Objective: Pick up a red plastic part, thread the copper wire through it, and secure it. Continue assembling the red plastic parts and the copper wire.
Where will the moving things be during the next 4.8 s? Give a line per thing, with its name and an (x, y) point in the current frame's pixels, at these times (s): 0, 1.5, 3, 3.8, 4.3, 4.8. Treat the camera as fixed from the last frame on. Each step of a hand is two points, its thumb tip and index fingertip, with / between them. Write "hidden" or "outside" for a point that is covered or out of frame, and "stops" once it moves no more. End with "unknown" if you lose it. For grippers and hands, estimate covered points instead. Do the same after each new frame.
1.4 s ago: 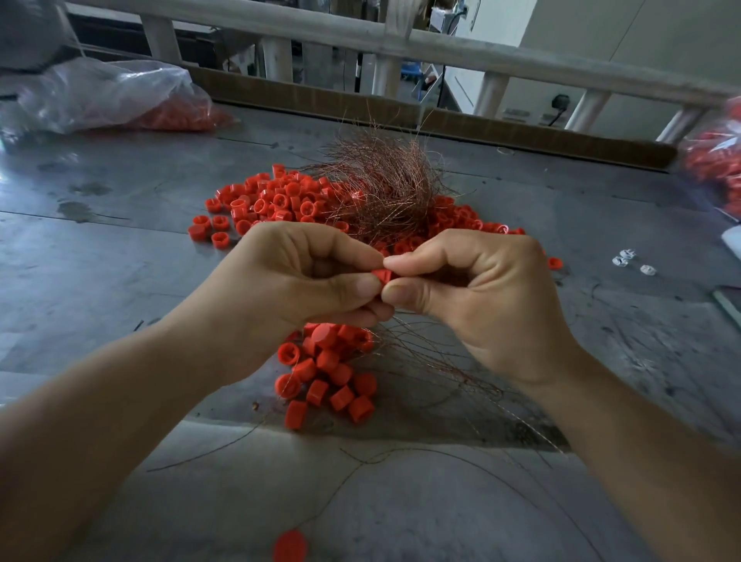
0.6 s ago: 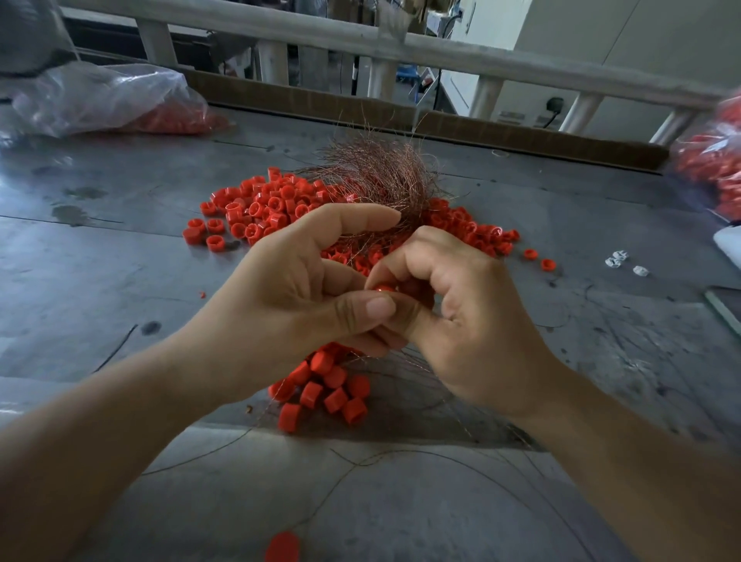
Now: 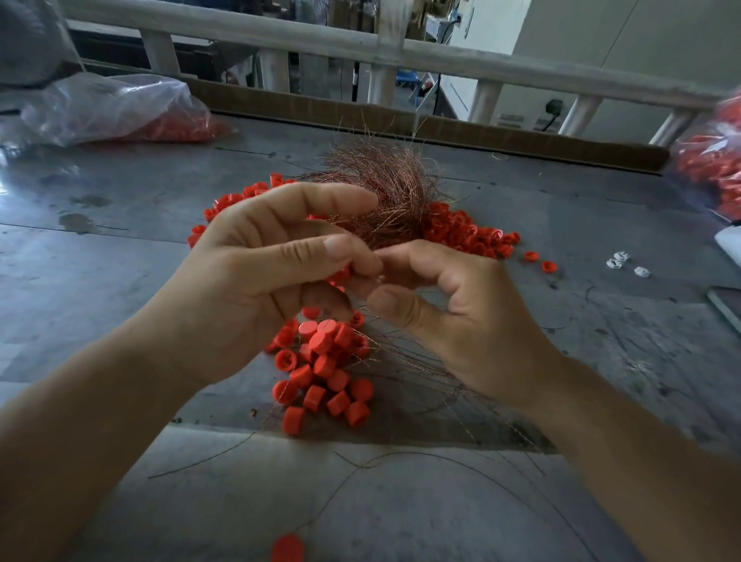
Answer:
red plastic cap: hidden hidden hidden (363, 282) (369, 315) (358, 281)
left hand: (348, 254)/(382, 210) (242, 237)/(249, 203) (356, 284)/(364, 258) (374, 308)/(390, 273) (373, 341)/(400, 309) (376, 305)/(392, 273)
right hand: (357, 296)/(344, 263) (382, 286)/(396, 302) (380, 257)/(378, 217) (377, 251)/(385, 229) (369, 263)/(368, 240) (370, 273)/(372, 218)

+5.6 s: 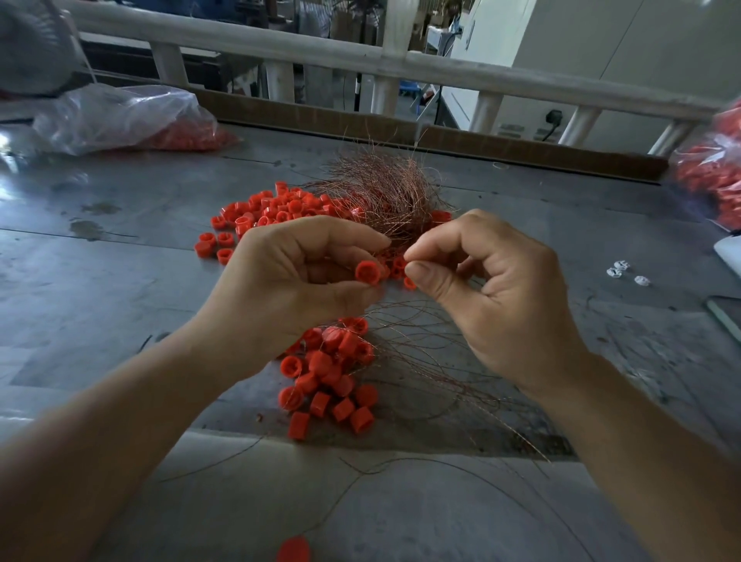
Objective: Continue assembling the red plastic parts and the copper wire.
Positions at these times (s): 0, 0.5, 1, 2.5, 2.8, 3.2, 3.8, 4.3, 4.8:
red plastic cap: (368, 272) (375, 275) (378, 271) (391, 281) (388, 279) (381, 274) (381, 281) stops
red plastic insert: hidden hidden hidden hidden hidden hidden (501, 217) (411, 267) (410, 264)
thin copper wire: (401, 260) (391, 275) (396, 277) (410, 300) (425, 278) (446, 293) (444, 288) hidden hidden
left hand: (394, 318)/(399, 251) (386, 308)/(386, 265) (383, 303)/(397, 257) (389, 301)/(408, 261) (388, 297)/(402, 261) (380, 295)/(396, 258) (380, 296)/(401, 263) (367, 300)/(395, 276) (370, 301)/(395, 277)
right hand: (401, 259)/(405, 251) (387, 274)/(387, 272) (393, 278)/(390, 285) (387, 310)/(415, 280) (432, 253)/(444, 259) (475, 255)/(470, 248) (492, 217)/(494, 205) (417, 272)/(399, 260) (414, 278)/(398, 259)

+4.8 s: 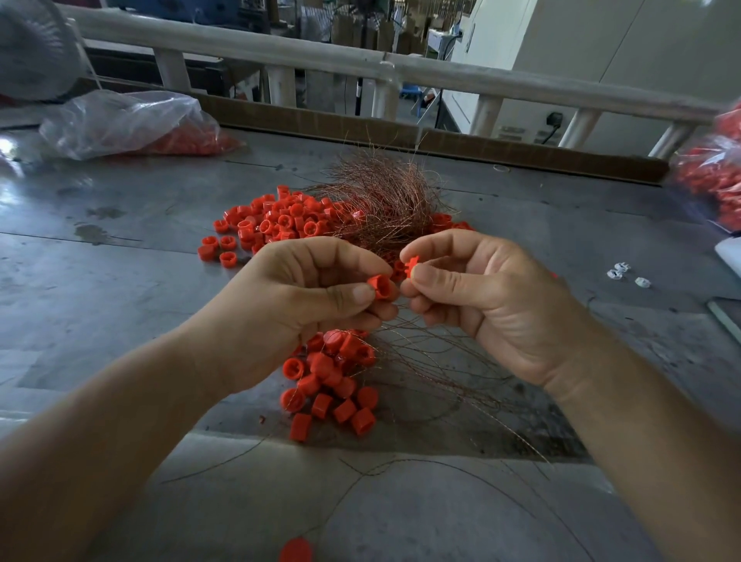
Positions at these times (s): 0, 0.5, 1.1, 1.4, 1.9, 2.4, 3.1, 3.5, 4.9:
red plastic cap: (381, 287) (382, 289) (377, 285) (376, 287) (378, 294) (384, 300) (392, 308) (404, 318) (384, 284)
red plastic insert: (412, 268) (411, 271) (400, 275) (386, 285) (387, 292) (392, 299) (398, 308) (407, 318) hidden
left hand: (372, 304)/(397, 281) (374, 305)/(401, 285) (368, 304)/(398, 284) (384, 311)/(398, 283) (378, 317)/(397, 288) (385, 324)/(401, 305) (403, 335)/(411, 312) (416, 337)/(420, 277) (336, 285)/(380, 234)
right hand: (416, 282)/(400, 263) (420, 276)/(400, 263) (393, 292)/(383, 254) (381, 307)/(376, 273) (379, 308)/(374, 272) (379, 308)/(383, 271) (379, 324)/(386, 288) (379, 335)/(374, 313) (405, 283)/(404, 298)

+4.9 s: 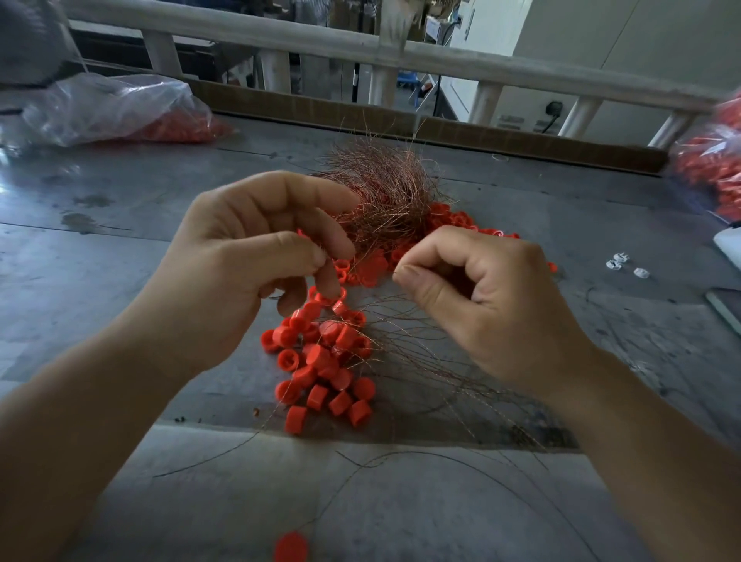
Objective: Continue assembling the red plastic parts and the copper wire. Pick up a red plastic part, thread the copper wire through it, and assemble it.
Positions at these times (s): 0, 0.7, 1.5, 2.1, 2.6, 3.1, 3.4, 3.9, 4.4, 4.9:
thin copper wire: (394, 276) (386, 317) (421, 258) (417, 265) (407, 270) hidden hidden hidden hidden hidden
thin copper wire: hidden hidden hidden hidden hidden hidden hidden (419, 227) (463, 195) (535, 148)
left hand: (318, 268)/(364, 215) (249, 226)/(267, 212) (267, 241)/(265, 234) (363, 276)/(363, 262) (368, 280)/(372, 257) (335, 253)/(334, 244) (335, 248)/(338, 237) (341, 255)/(344, 239) (340, 253)/(345, 229) (354, 274)/(364, 228)
right hand: (393, 268)/(392, 283) (373, 317)/(383, 330) (417, 247)/(426, 267) (412, 252)/(423, 273) (402, 259)/(411, 276) (452, 233)/(453, 200) (417, 241)/(408, 230) (431, 235)/(423, 221) (484, 190)/(467, 173) (554, 138)/(543, 132)

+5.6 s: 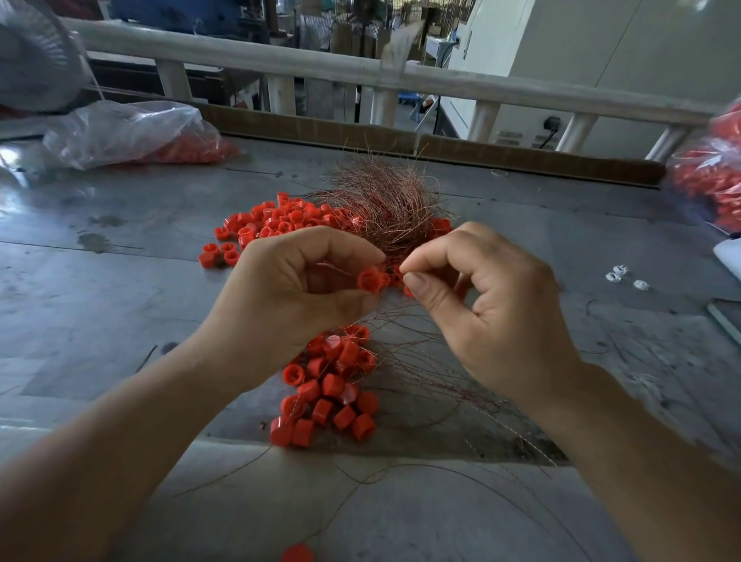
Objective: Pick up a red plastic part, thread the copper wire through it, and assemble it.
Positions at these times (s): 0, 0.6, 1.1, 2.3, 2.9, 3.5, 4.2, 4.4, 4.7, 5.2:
red plastic cap: (369, 280) (373, 277) (382, 271) (379, 276) (382, 290) (374, 279) (377, 281) (378, 286) stops
red plastic insert: hidden hidden hidden hidden hidden hidden hidden (475, 242) (422, 268) (418, 276)
thin copper wire: (396, 271) (389, 286) (401, 280) (505, 378) (534, 390) (436, 308) (436, 312) (435, 311) hidden hidden
left hand: (387, 312)/(388, 262) (391, 307)/(384, 267) (366, 289)/(395, 246) (375, 299)/(400, 249) (381, 309)/(399, 271) (376, 314)/(397, 269) (361, 310)/(394, 276) (363, 313)/(395, 278) (375, 317)/(399, 281) (378, 325)/(399, 280)
right hand: (406, 268)/(403, 269) (389, 284)/(394, 292) (401, 275)/(404, 285) (390, 287)/(400, 299) (384, 319)/(390, 321) (472, 260)/(463, 248) (469, 257)/(466, 251) (467, 236)/(466, 234) (429, 267)/(410, 268) (409, 272)/(397, 265)

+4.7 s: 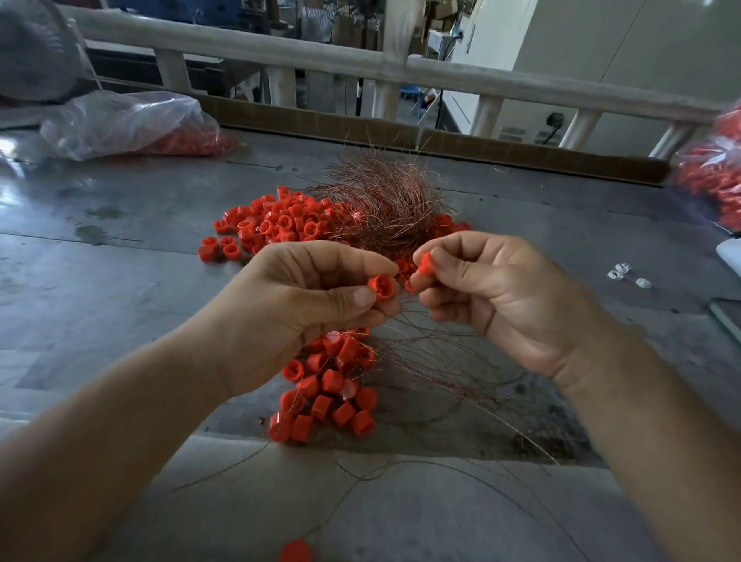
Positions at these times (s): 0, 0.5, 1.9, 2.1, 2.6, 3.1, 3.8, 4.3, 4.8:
red plastic cap: (382, 287) (380, 284) (373, 287) (376, 291) (381, 300) (388, 306) (395, 319) (408, 312) (374, 287)
red plastic insert: (426, 264) (421, 273) (383, 287) (383, 291) (388, 300) (393, 306) (399, 320) (411, 312) hidden
left hand: (378, 313)/(402, 277) (381, 322)/(403, 276) (370, 313)/(394, 284) (372, 314)/(399, 281) (381, 318)/(406, 291) (381, 324)/(411, 298) (389, 339)/(413, 304) (430, 334)/(420, 233) (411, 307)/(420, 255)
right hand: (433, 263)/(413, 264) (412, 268)/(400, 261) (374, 305)/(372, 269) (373, 306)/(371, 263) (377, 312)/(376, 272) (379, 316)/(381, 288) (385, 331)/(372, 282) (385, 317)/(383, 314) (369, 345)/(368, 274)

